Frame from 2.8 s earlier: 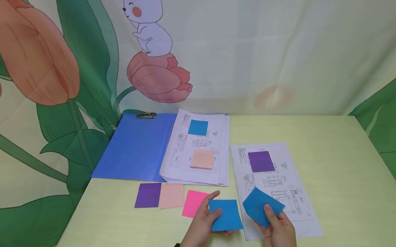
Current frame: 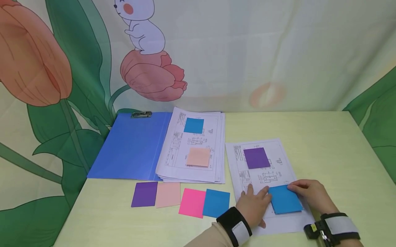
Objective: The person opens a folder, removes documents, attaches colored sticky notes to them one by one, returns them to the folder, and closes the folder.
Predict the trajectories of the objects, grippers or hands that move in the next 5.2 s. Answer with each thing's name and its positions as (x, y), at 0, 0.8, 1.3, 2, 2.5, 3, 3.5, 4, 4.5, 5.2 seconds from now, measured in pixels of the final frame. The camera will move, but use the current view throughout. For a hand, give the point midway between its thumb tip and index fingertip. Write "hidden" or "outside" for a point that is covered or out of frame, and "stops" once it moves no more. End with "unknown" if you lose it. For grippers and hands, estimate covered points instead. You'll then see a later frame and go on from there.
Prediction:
blue sticky note: (285, 199) (284, 199) (284, 200) (283, 199) (283, 201) (266, 173) (202, 152) (208, 157) (234, 164) (249, 178)
printed sheet with purple note: (268, 183) (268, 183) (268, 183) (268, 183) (268, 183) (254, 157) (193, 142) (197, 145) (225, 140) (239, 173)
stack of printed documents: (193, 146) (193, 146) (193, 146) (193, 146) (193, 146) (192, 147) (193, 167) (197, 150) (225, 141) (241, 165)
left hand: (256, 201) (257, 202) (257, 202) (260, 206) (259, 205) (156, 148) (165, 148) (176, 152) (188, 152) (207, 152)
right hand: (273, 179) (273, 181) (274, 179) (282, 180) (285, 195) (265, 172) (207, 154) (213, 159) (235, 138) (257, 150)

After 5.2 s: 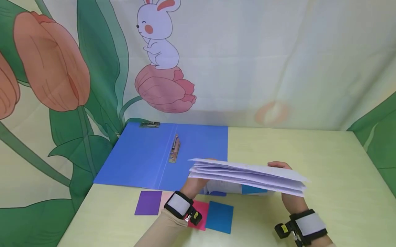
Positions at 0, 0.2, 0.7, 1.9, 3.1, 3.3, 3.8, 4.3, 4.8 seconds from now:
blue sticky note: (254, 189) (255, 186) (253, 185) (280, 181) (267, 175) stops
printed sheet with purple note: (244, 184) (244, 180) (245, 169) (268, 161) (255, 159) (255, 159) (255, 161) stops
stack of printed documents: (246, 176) (247, 174) (245, 166) (268, 161) (255, 159) (255, 159) (255, 161) stops
blue folder: (168, 157) (168, 157) (168, 157) hidden (216, 162) stops
right hand: (262, 162) (257, 160) (253, 157) (274, 177) (264, 171) stops

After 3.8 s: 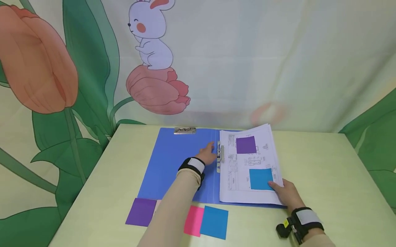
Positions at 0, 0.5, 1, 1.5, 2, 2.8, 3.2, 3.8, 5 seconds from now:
blue folder: (212, 166) (212, 166) (212, 166) (212, 166) (212, 166) (212, 166) (212, 166) (212, 166) (234, 158)
left hand: (208, 145) (208, 141) (213, 150) (213, 150) (209, 154) (169, 156) (144, 176) (146, 175) (231, 176)
right hand: (258, 175) (258, 175) (258, 175) (259, 175) (259, 174) (260, 172) (265, 189) (265, 194) (253, 181)

